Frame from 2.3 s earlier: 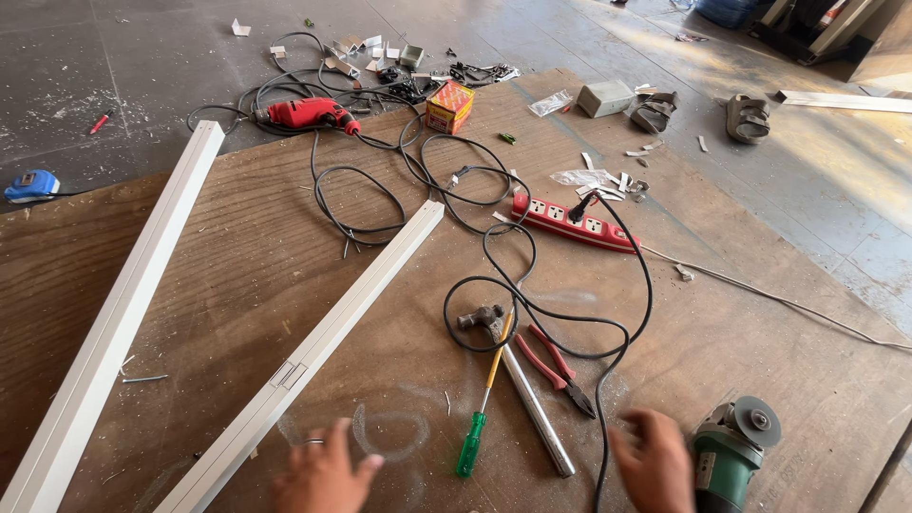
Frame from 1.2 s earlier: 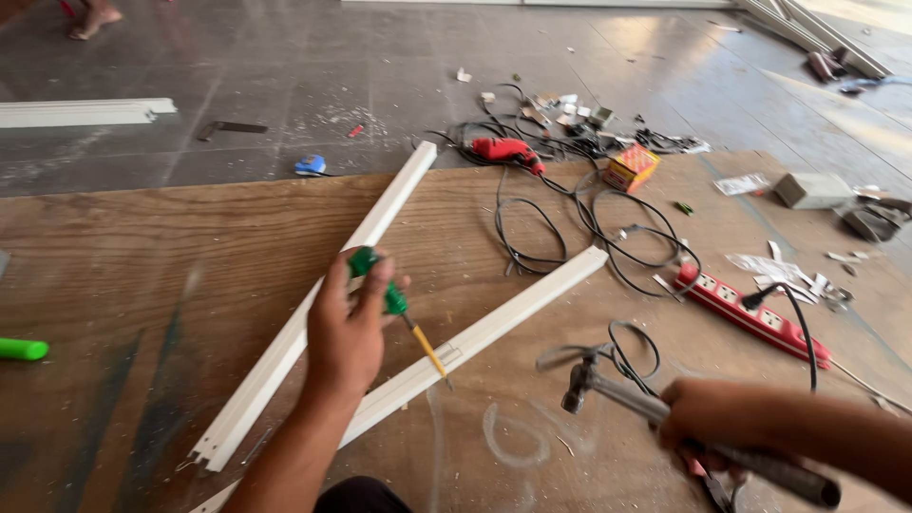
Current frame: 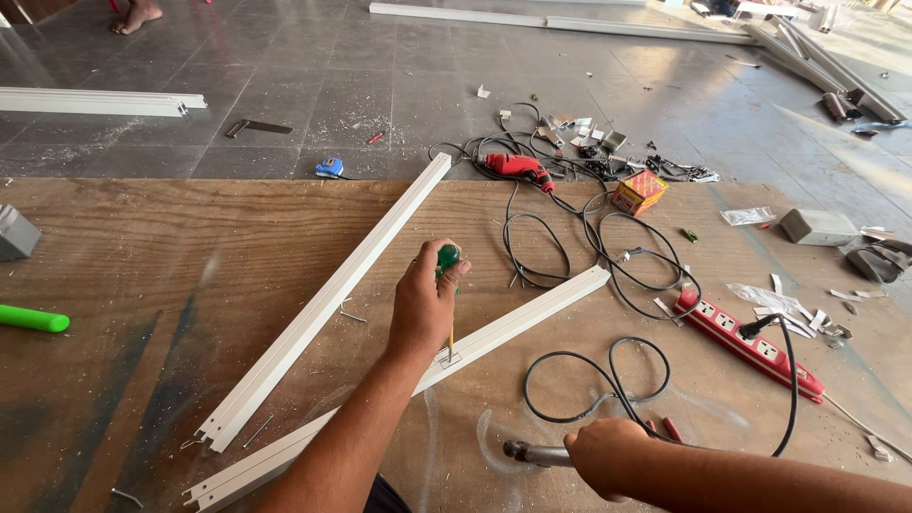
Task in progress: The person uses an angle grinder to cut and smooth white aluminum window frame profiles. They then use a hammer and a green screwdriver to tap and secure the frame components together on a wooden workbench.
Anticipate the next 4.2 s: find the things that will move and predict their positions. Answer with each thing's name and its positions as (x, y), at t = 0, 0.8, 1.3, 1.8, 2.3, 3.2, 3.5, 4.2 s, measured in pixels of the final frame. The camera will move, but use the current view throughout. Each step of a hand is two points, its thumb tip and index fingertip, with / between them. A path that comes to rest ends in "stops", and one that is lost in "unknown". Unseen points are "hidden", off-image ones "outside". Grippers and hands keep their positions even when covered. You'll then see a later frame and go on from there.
green-handled screwdriver: (449, 292) (459, 296) (466, 285) (471, 278) (469, 281) (454, 282) stops
steel-handled ball-peen hammer: (577, 457) (596, 444) (640, 157) (606, 165) (626, 153) (576, 238) (559, 271) (577, 216)
left hand: (469, 262)/(453, 248) (483, 275)/(472, 268) (495, 265)/(479, 264) (498, 264)/(484, 261) (492, 267)/(482, 262) (475, 261)/(465, 259) (478, 266)/(468, 263) (481, 266)/(472, 263)
right hand: (614, 482)/(589, 455) (585, 459)/(600, 450) (640, 200)/(631, 204) (607, 217)/(620, 204) (622, 206)/(639, 212) (575, 270)/(593, 253) (564, 303)/(583, 291) (581, 258)/(614, 262)

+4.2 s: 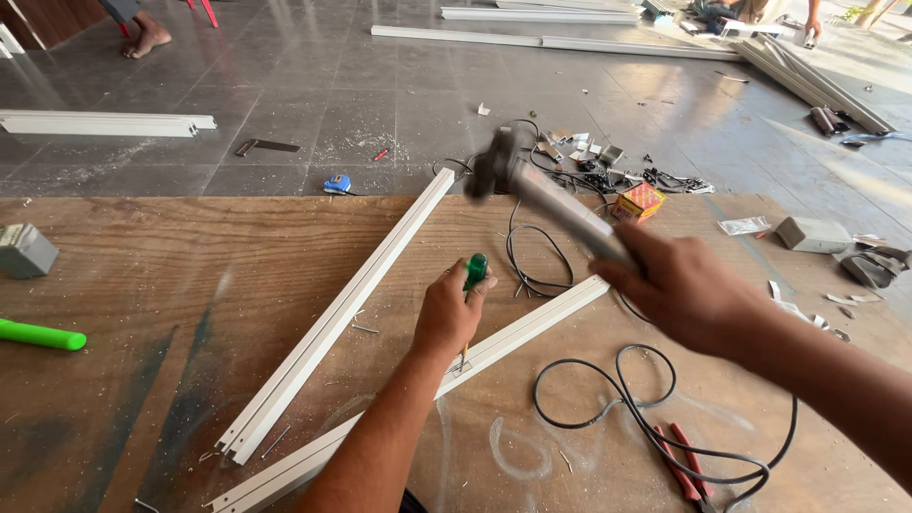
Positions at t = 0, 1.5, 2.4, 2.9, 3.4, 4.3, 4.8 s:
green-handled screwdriver: (470, 296) (474, 297) (475, 297) (476, 306) (470, 306) (468, 305) (453, 318)
steel-handled ball-peen hammer: (587, 228) (585, 242) (613, 188) (594, 247) (591, 269) (584, 253) (582, 249)
left hand: (494, 277)/(484, 274) (497, 280)/(483, 278) (497, 280)/(486, 279) (492, 302)/(485, 287) (486, 301)/(479, 292) (486, 298)/(479, 295) (465, 307)/(461, 306)
right hand: (592, 267)/(623, 271) (578, 267)/(612, 280) (615, 251)/(635, 254) (595, 290)/(632, 289) (593, 299)/(629, 309) (580, 280)/(621, 298) (577, 276)/(619, 301)

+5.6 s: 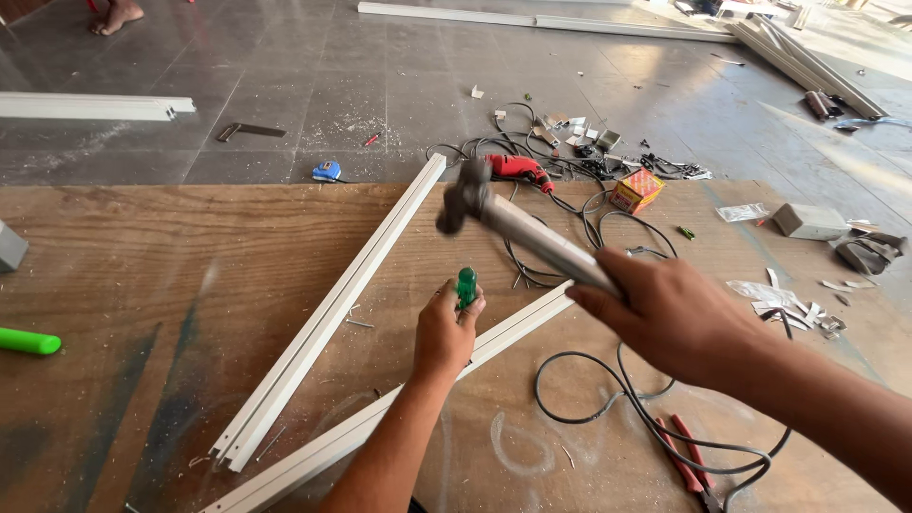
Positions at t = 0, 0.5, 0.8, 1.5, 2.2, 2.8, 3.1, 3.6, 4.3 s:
green-handled screwdriver: (466, 304) (464, 307) (463, 307) (491, 305) (416, 379) (384, 309) (400, 314) (412, 315) (449, 315)
steel-handled ball-peen hammer: (567, 259) (580, 236) (596, 202) (589, 261) (576, 438) (577, 453) (569, 447) (575, 413) (547, 227)
left hand: (483, 300)/(477, 296) (481, 300)/(475, 299) (480, 300)/(476, 301) (510, 303)/(497, 303) (395, 325)/(404, 335) (369, 290)/(377, 299) (398, 297)/(403, 306) (416, 299)/(423, 312) (465, 300)/(468, 320)
right hand: (571, 297)/(600, 296) (577, 273)/(617, 278) (600, 250)/(624, 261) (601, 305)/(640, 316) (584, 446)/(608, 470) (590, 465)/(602, 483) (577, 460)/(595, 485) (584, 436)/(603, 448) (556, 286)/(586, 258)

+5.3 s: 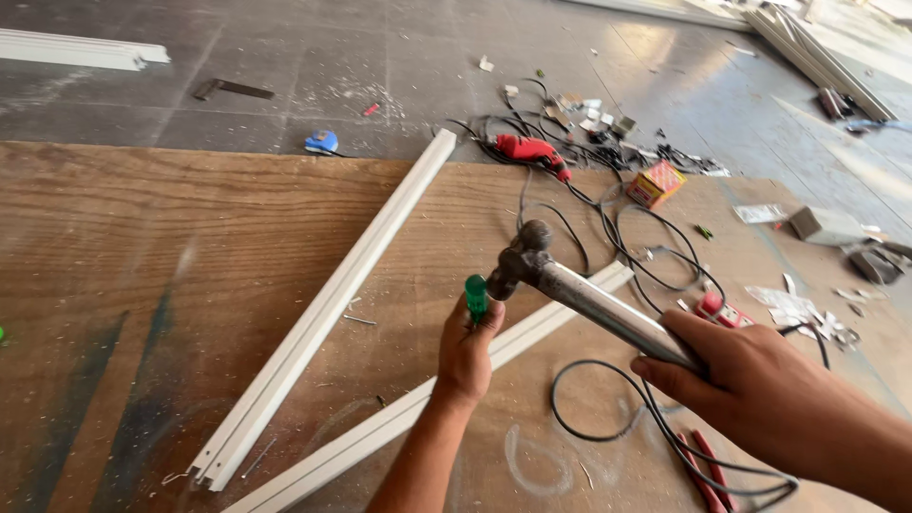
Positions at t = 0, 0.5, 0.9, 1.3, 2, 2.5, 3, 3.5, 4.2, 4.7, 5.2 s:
green-handled screwdriver: (476, 309) (479, 315) (504, 296) (511, 291) (501, 301) (484, 285) (491, 285) (498, 286) (565, 300) (503, 275) (496, 271)
steel-handled ball-peen hammer: (620, 319) (637, 321) (703, 247) (707, 253) (659, 307) (639, 286) (648, 286) (660, 281) (618, 338) (650, 285) (670, 251)
left hand: (496, 299)/(499, 317) (497, 298)/(498, 320) (526, 291)/(520, 314) (534, 287)/(523, 308) (524, 294)/(517, 315) (506, 275)/(503, 295) (513, 277)/(506, 295) (517, 285)/(507, 304) (575, 313)/(560, 324) (534, 261)/(508, 296) (520, 262)/(502, 295)
right hand: (641, 370)/(672, 372) (656, 368)/(687, 373) (711, 334)/(746, 340) (721, 335)/(753, 337) (673, 361)/(707, 368) (645, 334)/(676, 348) (655, 330)/(688, 345) (665, 329)/(689, 337) (628, 367)/(656, 366) (656, 320)/(687, 334) (670, 296)/(699, 305)

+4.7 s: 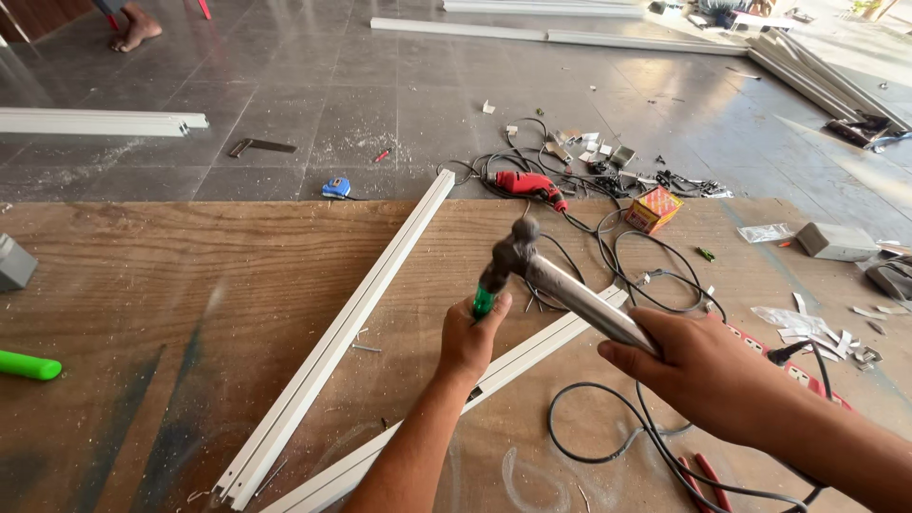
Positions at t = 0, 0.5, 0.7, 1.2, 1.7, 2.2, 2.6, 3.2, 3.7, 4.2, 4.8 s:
green-handled screwdriver: (480, 311) (475, 305) (474, 306) (475, 311) (465, 309) (466, 310) (462, 307) (474, 313) (474, 325) (472, 324) (435, 329)
steel-handled ball-peen hammer: (598, 313) (619, 278) (630, 218) (631, 229) (612, 260) (601, 284) (594, 285) (613, 263) (584, 322) (601, 313) (576, 291)
left hand: (507, 296)/(486, 330) (496, 297)/(481, 329) (497, 297)/(485, 328) (500, 300)/(484, 332) (490, 296)/(475, 330) (491, 297)/(476, 333) (487, 296)/(476, 330) (500, 302)/(486, 337) (500, 309)/(491, 339) (497, 309)/(484, 339) (457, 304)/(450, 333)
right hand: (602, 347)/(637, 359) (615, 323)/(647, 331) (620, 296)/(649, 303) (622, 303)/(646, 308) (620, 309)/(655, 321) (610, 329)/(648, 343) (606, 333)/(643, 351) (616, 321)/(648, 332) (595, 354)/(628, 359) (606, 349)/(648, 364) (592, 340)/(637, 346)

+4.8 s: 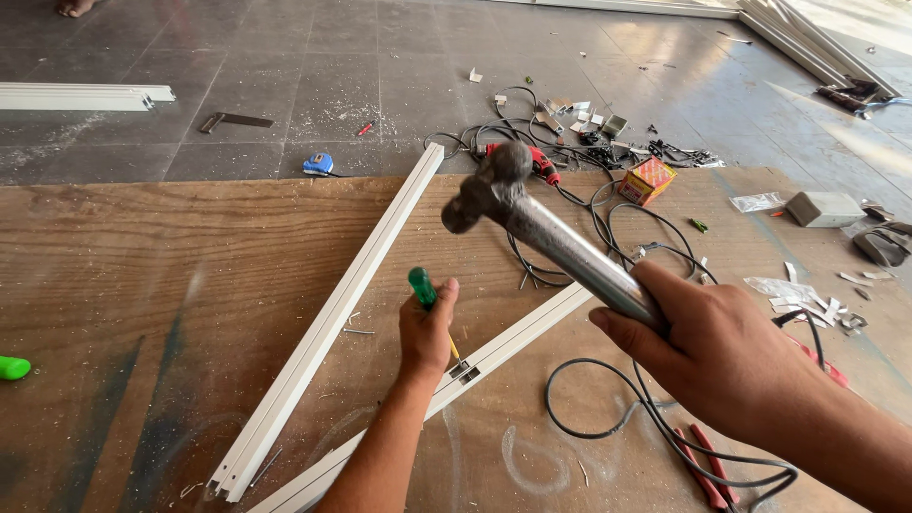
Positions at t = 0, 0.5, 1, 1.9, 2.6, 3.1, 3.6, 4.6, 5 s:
green-handled screwdriver: (435, 313) (444, 307) (465, 308) (520, 415) stops
steel-handled ball-peen hammer: (598, 274) (609, 229) (598, 284) (579, 450) stops
white aluminum profile with cut-out: (465, 370) (465, 370) (465, 370) (466, 350) (434, 7) (466, 167) (486, 210) (462, 335) (459, 341)
white aluminum profile: (473, 378) (473, 378) (473, 378) (473, 360) (457, 18) (487, 170) (504, 209) (478, 339) (486, 347)
left hand: (452, 284)/(446, 315) (467, 292)/(459, 325) (489, 291)/(476, 326) (427, 399)/(410, 367) (453, 219)/(389, 168) (476, 266)/(430, 222) (496, 292)/(449, 248) (499, 402)/(482, 405) (482, 417)/(476, 415)
right hand: (600, 321)/(646, 326) (609, 291)/(645, 291) (606, 333)/(646, 341) (603, 450)/(613, 449) (406, 211)/(408, 168) (441, 269)/(439, 208) (456, 298)/(453, 238) (479, 470)/(476, 447) (498, 473)/(502, 483)

